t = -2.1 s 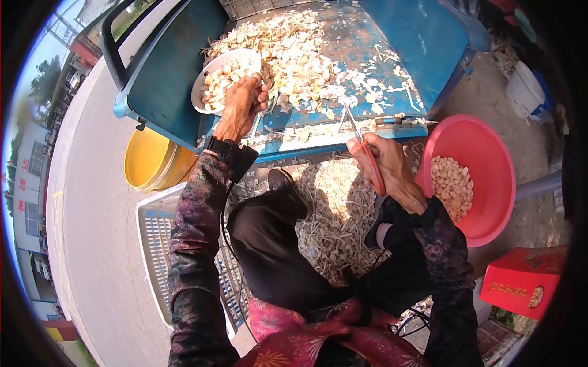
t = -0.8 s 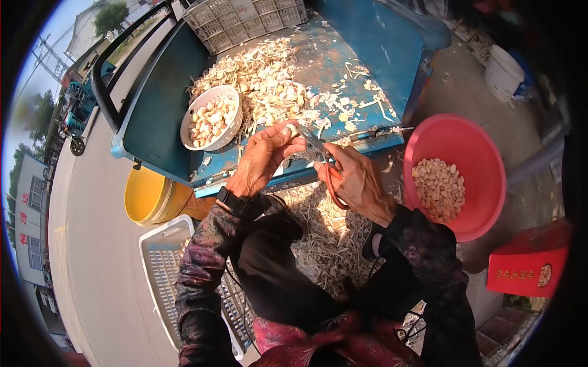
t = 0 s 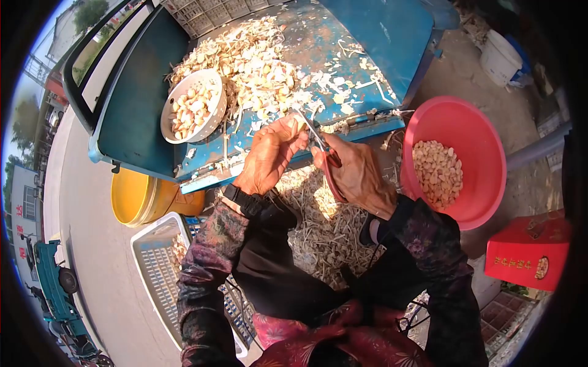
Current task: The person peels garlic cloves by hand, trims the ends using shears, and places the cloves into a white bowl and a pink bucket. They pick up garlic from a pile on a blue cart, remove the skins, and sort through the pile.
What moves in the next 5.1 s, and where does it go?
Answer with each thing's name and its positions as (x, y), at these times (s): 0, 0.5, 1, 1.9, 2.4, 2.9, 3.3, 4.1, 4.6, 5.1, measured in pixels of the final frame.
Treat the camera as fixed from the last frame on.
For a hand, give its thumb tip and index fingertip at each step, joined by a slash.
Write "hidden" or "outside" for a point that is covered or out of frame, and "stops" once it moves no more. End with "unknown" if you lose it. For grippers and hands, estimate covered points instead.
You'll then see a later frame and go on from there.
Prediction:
red-handled shears: (326, 158) (327, 161) (334, 161) (330, 158) (325, 152) (311, 164) (317, 172) (342, 147) (334, 155) (330, 159)
garlic clove: hidden hidden hidden hidden (250, 108) (278, 132) (279, 136) (269, 150) hidden hidden
left hand: (294, 121)/(303, 120) (294, 128)/(302, 124) (293, 128)/(302, 123) (250, 112)/(255, 100) (253, 109)/(253, 111) (279, 137)/(281, 136) (280, 137)/(285, 142) (264, 147)/(271, 152) (264, 113)/(257, 111) (246, 111)/(246, 113)
right hand: (316, 157)/(326, 145) (318, 160)/(325, 137) (320, 155)/(333, 157) (320, 156)/(331, 158) (316, 154)/(324, 138) (305, 164)/(310, 142) (308, 173)/(315, 162) (322, 144)/(330, 164) (321, 153)/(335, 166) (316, 158)/(326, 167)

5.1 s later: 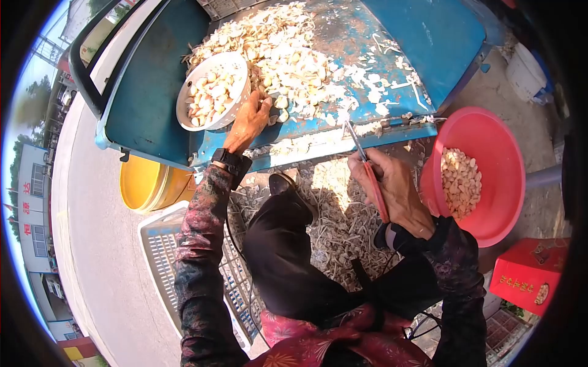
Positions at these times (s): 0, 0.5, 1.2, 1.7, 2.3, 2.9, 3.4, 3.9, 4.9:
red-handled shears: (367, 166) (359, 167) (354, 177) (374, 168) (381, 146) (419, 145) (442, 144) (491, 167) (400, 165)
garlic clove: hidden hidden (320, 146) (336, 158) (349, 146) hidden hidden hidden hidden
garlic clove: hidden hidden hidden hidden hidden hidden hidden (317, 109) (357, 153)
left hand: (273, 101)/(272, 103) (290, 99)/(275, 106) (326, 155)/(320, 163) (345, 167)/(344, 168) (350, 151)/(359, 143) (257, 86)/(255, 83) (287, 114)/(277, 114) (309, 107)/(324, 112) (341, 141)/(347, 152)
right hand: (353, 164)/(360, 174) (347, 167)/(357, 173) (345, 176)/(351, 149) (358, 173)/(368, 182) (359, 157)/(359, 128) (401, 149)/(405, 124) (434, 152)/(442, 128) (481, 174)/(492, 151) (384, 166)/(381, 176)

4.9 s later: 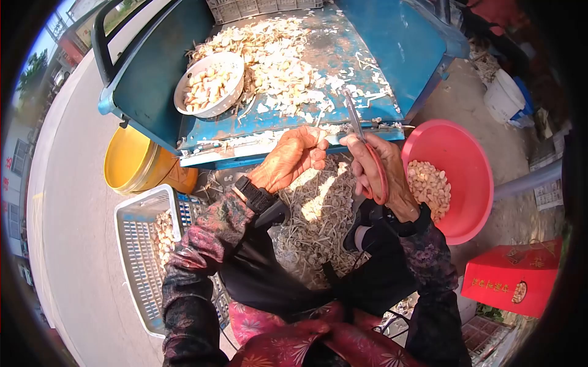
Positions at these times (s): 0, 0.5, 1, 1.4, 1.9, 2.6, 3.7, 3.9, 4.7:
red-handled shears: (364, 145) (363, 149) (352, 150) (334, 148) (340, 153) (344, 153) (339, 152) (334, 157) (366, 145)
garlic clove: hidden hidden hidden hidden hidden hidden (286, 109) (300, 123) (308, 121)
left hand: (316, 128)/(321, 137) (291, 101)/(284, 99) (289, 105)/(284, 101) (309, 114)/(309, 116) (310, 125)/(311, 125) (300, 111)/(292, 107) (294, 111)/(294, 113) (308, 126)/(308, 131) (318, 123)/(317, 131)
right hand: (349, 142)/(348, 156) (350, 145)/(347, 150) (342, 147)/(345, 151) (327, 148)/(336, 135) (330, 151)/(340, 154) (334, 152)/(343, 158) (332, 154)/(342, 153) (327, 156)/(336, 141) (355, 139)/(356, 157)

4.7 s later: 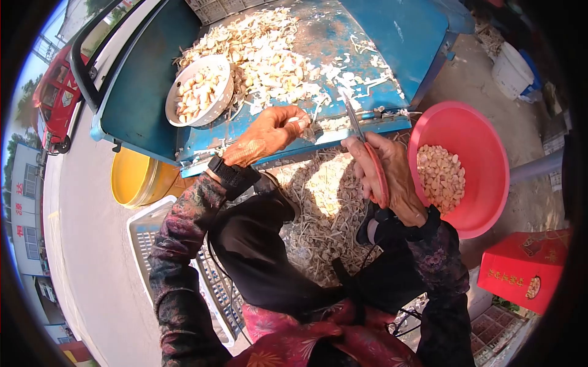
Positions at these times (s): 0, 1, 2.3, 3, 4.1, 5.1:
red-handled shears: (364, 147) (353, 153) (344, 157) (344, 157) (377, 93) (377, 93)
handful of garlic cloves: hidden hidden hidden hidden (235, 147) (255, 144)
left hand: (310, 123)/(310, 132) (297, 99)/(299, 94) (305, 123)/(311, 124) (307, 116)/(316, 123) (225, 128)/(235, 120) (249, 123)/(257, 112)
right hand: (350, 141)/(354, 160) (342, 153)/(356, 162) (329, 161)/(335, 180) (325, 156)/(337, 172) (276, 99)/(283, 95) outside

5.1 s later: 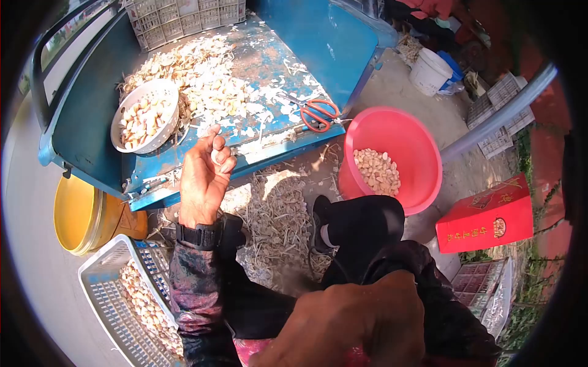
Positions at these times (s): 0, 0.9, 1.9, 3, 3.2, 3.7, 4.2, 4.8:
handful of garlic cloves: (218, 157) (210, 158) (241, 161) (236, 158) (240, 171) (236, 168) (238, 163) (247, 168)
left hand: (212, 136)/(217, 126) (205, 135)/(214, 131) (237, 140)/(248, 138) (226, 140)/(244, 138) (231, 149)/(247, 150) (223, 145)/(242, 144) (230, 145)/(244, 145) (241, 147)/(253, 146)
right hand: outside (252, 95)/(251, 91) (252, 87)/(246, 83) (240, 96)/(233, 92) (245, 77)/(245, 76) (252, 81)/(249, 81) (246, 95)/(239, 90) (250, 88)/(249, 85)

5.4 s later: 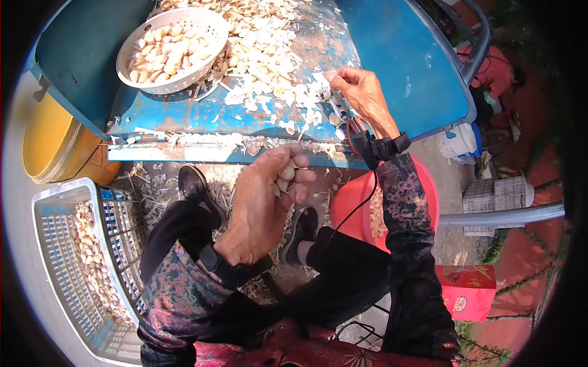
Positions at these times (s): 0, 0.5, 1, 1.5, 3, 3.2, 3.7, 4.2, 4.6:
handful of garlic cloves: (286, 176) (285, 177) (287, 175) (281, 173) (282, 195) (276, 182) (274, 177) (282, 175) (285, 172)
left hand: (277, 146)/(296, 148) (285, 152)/(300, 155) (290, 148)/(303, 149) (286, 142)/(299, 144) (271, 144)/(306, 154) (267, 147)/(293, 153) (266, 139)/(289, 138) (278, 138)/(296, 141) (278, 137)/(299, 140)
right hand: (330, 79)/(329, 82) (328, 65)/(324, 68) outside unknown

